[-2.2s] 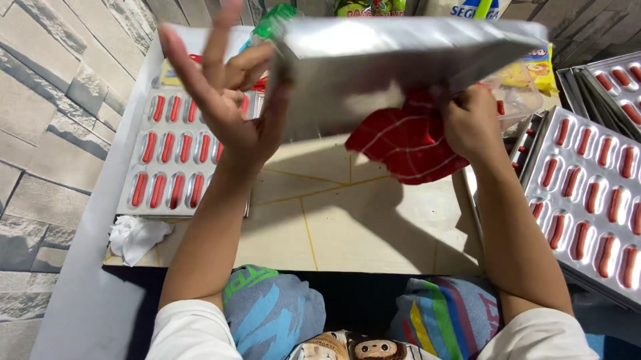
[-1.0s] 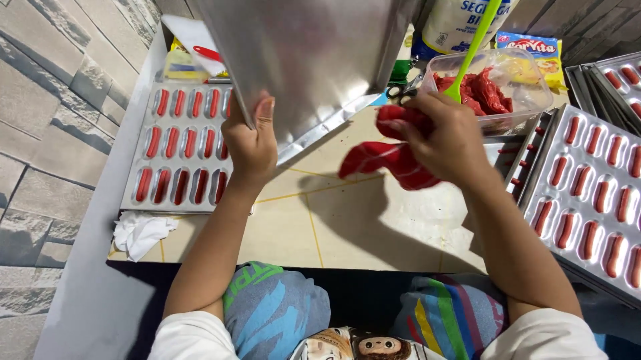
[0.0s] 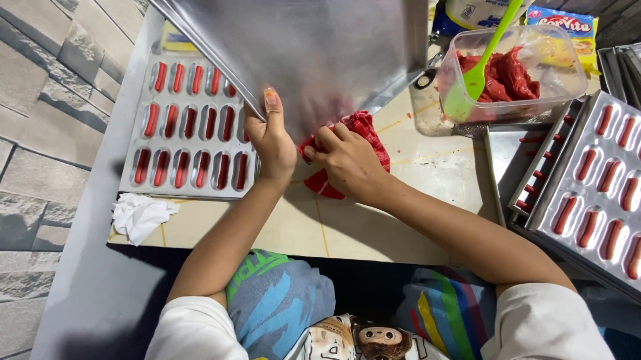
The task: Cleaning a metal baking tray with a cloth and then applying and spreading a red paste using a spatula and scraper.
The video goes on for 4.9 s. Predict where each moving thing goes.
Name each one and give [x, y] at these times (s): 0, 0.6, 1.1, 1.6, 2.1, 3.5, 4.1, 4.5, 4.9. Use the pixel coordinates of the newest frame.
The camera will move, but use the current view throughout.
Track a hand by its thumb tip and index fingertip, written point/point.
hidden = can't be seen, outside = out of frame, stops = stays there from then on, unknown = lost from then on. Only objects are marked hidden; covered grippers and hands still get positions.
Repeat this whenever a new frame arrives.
flat metal baking tray: [301, 35] [310, 44] [320, 28] [323, 28] [295, 38] [290, 38] [185, 23] [220, 29] [351, 102]
red checked cloth: [346, 150] [373, 121] [424, 126] [423, 136] [372, 139] [418, 169] [438, 160] [411, 65] [416, 64]
left hand: [271, 95]/[279, 109] [273, 94]/[274, 82] [282, 96]/[284, 90] [290, 99]/[293, 94] [281, 101]/[286, 106] [277, 105]/[276, 99] [179, 73]/[111, 72] [190, 75]/[119, 61] [288, 132]/[259, 84]
right hand: [315, 151]/[311, 153] [346, 121]/[343, 123] [423, 78]/[416, 68] [421, 91]/[418, 81] [332, 143]/[323, 141] [397, 151]/[395, 143] [408, 172]/[410, 149] [409, 59]/[415, 38] [471, 10]/outside

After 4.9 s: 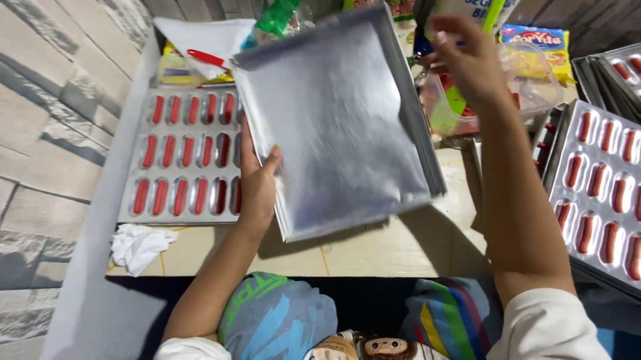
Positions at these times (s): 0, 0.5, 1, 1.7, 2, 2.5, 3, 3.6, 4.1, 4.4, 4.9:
flat metal baking tray: [335, 125] [367, 171] [354, 203] [346, 227] [372, 205] [369, 203] [368, 192] [370, 198] stops
red checked cloth: [385, 93] [387, 98] [387, 98] [387, 98] [387, 98] [387, 98] [387, 98] [387, 98] [387, 98] [387, 98] [356, 81]
piping bag of red paste: [488, 85] [494, 84] [498, 69] [490, 76] [485, 74] [479, 95] [393, 166] [363, 201] [364, 191] [360, 195] [351, 197]
left hand: [277, 155]/[247, 113] [314, 172]/[316, 132] [291, 177]/[308, 177] [288, 181]/[303, 180] [291, 184]/[299, 190] [304, 182]/[302, 178] [302, 176]/[298, 171] [361, 191]/[341, 205] [368, 221]/[363, 203] [366, 190]/[359, 174] [354, 122]/[364, 109]
right hand: [440, 36]/[434, 18] [504, 52]/[515, 47] [492, 73]/[507, 75] outside/[540, 16] outside/[523, 21] [458, 108]/[457, 100] [420, 203]/[401, 201] [400, 223]/[365, 230] [437, 111]/[434, 111] [405, 83]/[412, 85] [373, 101]/[372, 89]

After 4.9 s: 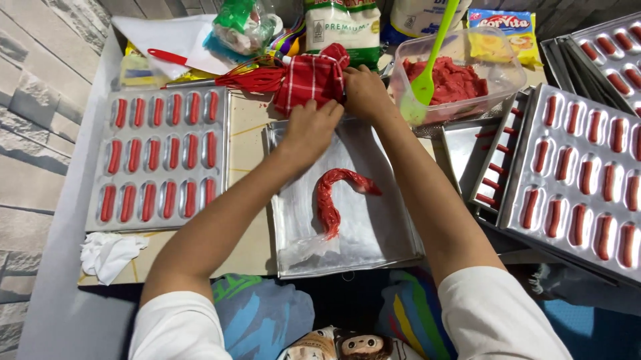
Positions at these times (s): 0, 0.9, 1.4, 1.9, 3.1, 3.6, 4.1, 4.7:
red checked cloth: [312, 80] [289, 74] [273, 76] [273, 76] [273, 76] [273, 76] [267, 93] [271, 71]
blue plastic scraper: hidden [326, 79] [332, 83] [336, 86] [328, 94] [322, 52] [339, 37] [364, 31]
left hand: [326, 120]/[335, 106] [322, 84]/[330, 74] [321, 86]/[321, 84] [325, 98]/[313, 78] [324, 119]/[322, 73] [319, 56]/[318, 36] [342, 67]/[313, 25] [295, 77]/[311, 57]
right hand: [347, 96]/[344, 84] [328, 100]/[341, 79] [332, 100]/[341, 85] [346, 98]/[355, 79] [342, 78]/[349, 72] [346, 43]/[345, 49] [362, 22]/[354, 26] [381, 18]/[380, 14]

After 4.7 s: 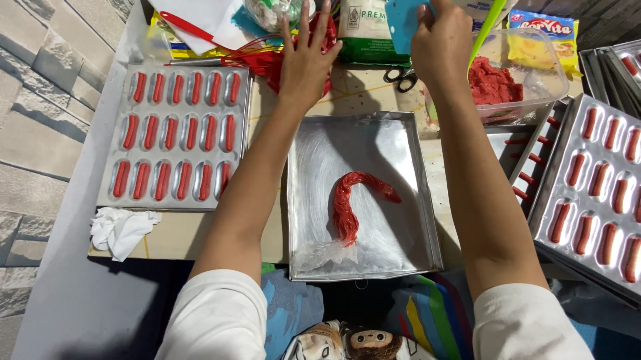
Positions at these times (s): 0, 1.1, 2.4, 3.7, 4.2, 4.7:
red checked cloth: [301, 55] [307, 81] stops
piping bag of red paste: [343, 196] [343, 196] [343, 196] [337, 170] [331, 183] [329, 173]
blue plastic scraper: [406, 22] [392, 45] [384, 33] [371, 181] [347, 165] [310, 209]
left hand: [323, 65]/[343, 45] [388, 55]/[364, 5] [361, 38]/[360, 31] [311, 199]/[316, 188] [321, 216]/[312, 221] [323, 221]/[313, 237]
right hand: [426, 11]/[425, 6] [415, 15]/[419, 6] [396, 24]/outside [390, 192]/[386, 183] [362, 179]/[349, 154] [337, 213]/[319, 206]

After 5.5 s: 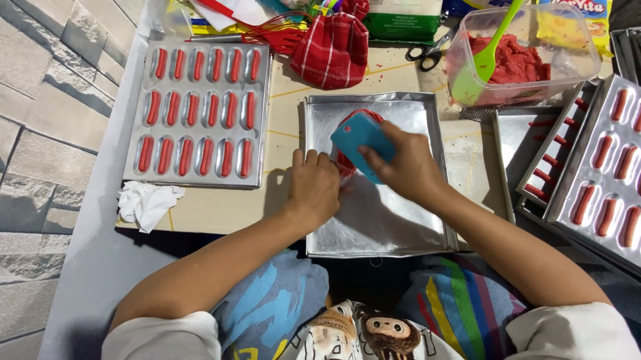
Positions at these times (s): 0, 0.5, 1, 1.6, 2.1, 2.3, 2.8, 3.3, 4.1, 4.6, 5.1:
piping bag of red paste: [345, 160] [376, 174] [371, 145] [367, 140] [360, 142] [360, 145] [360, 158] [365, 159] [362, 178] [359, 168] [362, 173]
blue plastic scraper: [363, 145] [387, 121] [351, 168] [355, 158] [334, 165] [333, 168] [338, 157] [338, 179] [346, 161] [343, 175] [339, 159]
left hand: [331, 186]/[326, 175] [354, 196]/[356, 197] [356, 191]/[340, 204] [340, 200]/[332, 208] [339, 196]/[334, 205] [344, 197]/[338, 209] [346, 195]/[340, 206] [360, 209]/[345, 222] [361, 227]/[341, 240] [360, 222]/[343, 238] [354, 219]/[339, 237]
right hand: [363, 150]/[372, 133] [393, 108]/[383, 108] [371, 172]/[365, 169] [359, 169]/[360, 152] [359, 163]/[355, 159] [356, 171]/[349, 161] [361, 148]/[355, 148] [363, 175]/[354, 173] [362, 158]/[357, 160] [367, 172]/[355, 173] [364, 151]/[356, 151]

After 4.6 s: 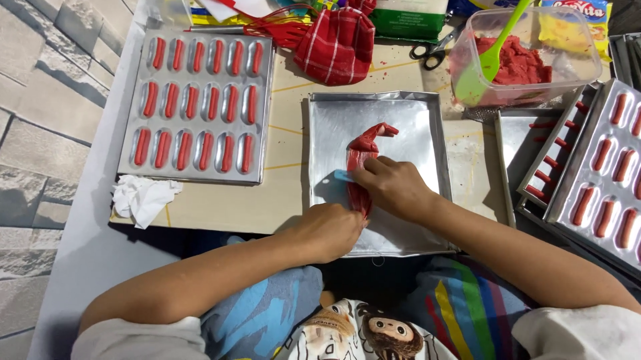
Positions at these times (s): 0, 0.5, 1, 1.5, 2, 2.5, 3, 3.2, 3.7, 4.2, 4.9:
piping bag of red paste: [360, 168] [362, 173] [365, 178] [365, 184] [361, 173] [365, 174] [367, 151] [366, 146] [369, 131] [370, 131] [367, 137]
blue plastic scraper: [344, 176] [339, 160] [352, 176] [346, 167] [342, 186] [342, 155] [368, 155] [413, 174] [420, 170] [428, 166] [393, 176]
left hand: [360, 224]/[343, 240] [354, 221]/[338, 238] [370, 229]/[349, 247] [376, 241]/[351, 257] [364, 235]/[342, 253] [363, 234]/[341, 249] [342, 218]/[333, 227] [330, 195]/[330, 194] [337, 158]/[343, 152] [337, 163]/[338, 158] [333, 182]/[328, 181]
right hand: [367, 172]/[355, 173] [365, 151]/[356, 151] [371, 177]/[360, 171] [368, 170]/[356, 162] [374, 168]/[364, 171] [367, 153]/[355, 150] [380, 163]/[373, 141] [412, 176]/[406, 149] [361, 171]/[355, 162] [354, 164]/[357, 166] [405, 189]/[401, 158]

